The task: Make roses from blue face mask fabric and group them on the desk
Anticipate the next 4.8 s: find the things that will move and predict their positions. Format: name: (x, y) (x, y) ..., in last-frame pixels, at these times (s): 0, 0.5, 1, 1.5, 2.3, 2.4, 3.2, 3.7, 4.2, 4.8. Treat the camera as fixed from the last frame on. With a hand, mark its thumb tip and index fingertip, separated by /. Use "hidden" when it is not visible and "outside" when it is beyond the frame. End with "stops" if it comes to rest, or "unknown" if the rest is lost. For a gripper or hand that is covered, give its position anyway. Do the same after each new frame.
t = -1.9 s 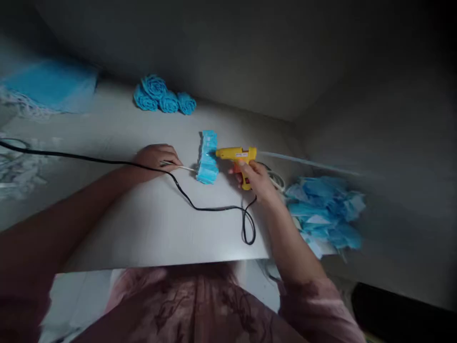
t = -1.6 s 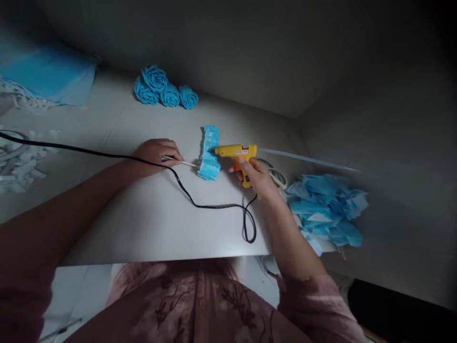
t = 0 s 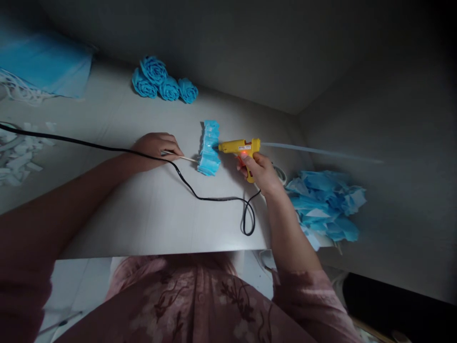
yellow hot glue gun: (244, 150) (243, 151) (249, 151) (245, 146) (240, 147) (240, 147) (244, 147) (244, 147) (245, 147) (257, 140)
right hand: (240, 150)/(239, 165) (238, 152)/(240, 169) (244, 154)/(244, 168) (241, 146)/(237, 160) (235, 148)/(234, 162) (234, 148)/(233, 162) (236, 148)/(238, 165) (236, 148)/(240, 165) (238, 152)/(241, 162) (261, 134)/(247, 149)

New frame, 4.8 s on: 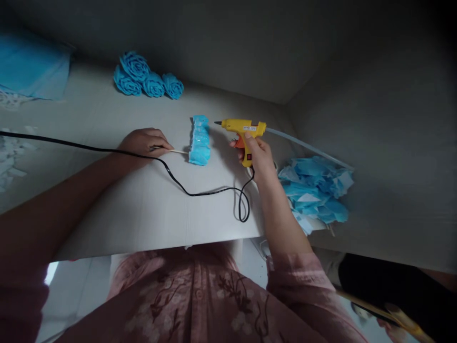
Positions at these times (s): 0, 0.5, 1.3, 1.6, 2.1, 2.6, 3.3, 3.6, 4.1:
yellow hot glue gun: (245, 131) (247, 129) (246, 130) (245, 130) (244, 130) (239, 135) (244, 134) (242, 138) (236, 145)
pleated blue fabric strip on a wooden skewer: (200, 144) (200, 139) (196, 156) (196, 157) (197, 156) (208, 159) (207, 158) (208, 160) hidden
left hand: (169, 148)/(174, 152) (170, 143)/(174, 147) (165, 151)/(166, 153) (167, 152)/(165, 151) (167, 154)/(163, 157) (174, 167)/(178, 171) stops
right hand: (247, 124)/(237, 140) (251, 123)/(237, 136) (248, 123)/(236, 137) (247, 123)/(236, 138) (245, 123)/(234, 138) (234, 135)/(231, 148) (239, 133)/(236, 148) (237, 140)/(237, 155) (231, 149)/(232, 165)

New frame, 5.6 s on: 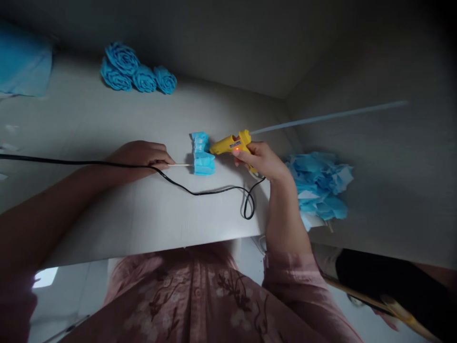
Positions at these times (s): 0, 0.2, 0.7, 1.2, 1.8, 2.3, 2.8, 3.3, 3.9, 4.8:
yellow hot glue gun: (235, 144) (240, 142) (234, 139) (231, 139) (236, 138) (236, 142) (239, 132) (231, 136) (231, 135) (235, 137)
right hand: (230, 149)/(237, 164) (235, 147)/(236, 161) (230, 141)/(230, 159) (226, 141)/(231, 160) (230, 142)/(237, 159) (231, 145)/(238, 161) (235, 133)/(236, 151) (225, 139)/(230, 156) (224, 140)/(232, 156) (229, 141)/(235, 155)

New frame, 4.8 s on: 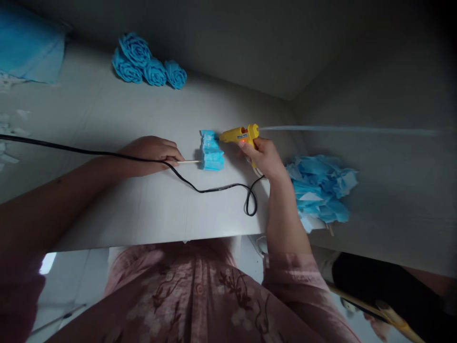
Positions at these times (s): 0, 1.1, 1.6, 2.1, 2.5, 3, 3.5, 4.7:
yellow hot glue gun: (243, 135) (237, 131) (236, 131) (241, 131) (240, 132) (253, 125) (258, 122) (258, 117)
left hand: (175, 162)/(180, 166) (177, 161)/(180, 166) (179, 162)/(181, 166) (178, 161)/(181, 166) (176, 162)/(180, 166) (177, 161)/(180, 165) (170, 151)/(174, 154) (176, 156)/(178, 155)
right hand: (237, 139)/(241, 154) (229, 133)/(231, 150) (228, 133)/(231, 151) (233, 132)/(237, 150) (231, 136)/(238, 151) (266, 117)/(240, 132) (259, 119)/(248, 125) (244, 138)/(251, 130)

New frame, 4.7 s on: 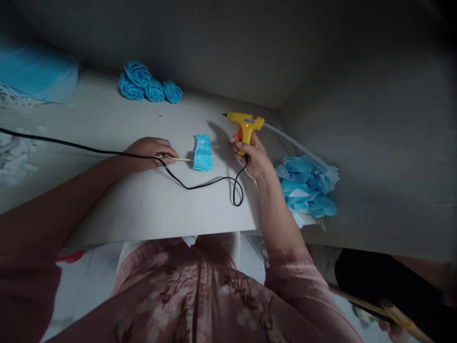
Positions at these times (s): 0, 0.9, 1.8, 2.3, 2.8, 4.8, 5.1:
yellow hot glue gun: (246, 124) (200, 90) (17, 73) (84, 96) stops
left hand: (175, 160)/(177, 161) (193, 143)/(198, 144) outside (55, 70)/(63, 87) (55, 76)/(48, 78) (89, 193)/(122, 170) (179, 158)/(184, 154)
right hand: (234, 142)/(240, 135) (178, 132)/(188, 112) (228, 163)/(222, 154) (237, 171)/(231, 164) (234, 163)/(229, 157) (209, 133)/(212, 143) (209, 136)/(210, 140)

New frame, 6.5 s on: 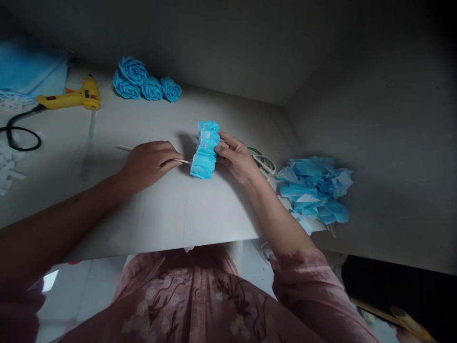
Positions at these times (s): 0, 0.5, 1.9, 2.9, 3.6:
left hand: (182, 158)/(181, 162) (182, 157)/(180, 162) (178, 157)/(191, 154) (175, 160)/(191, 162) (174, 161)/(192, 162)

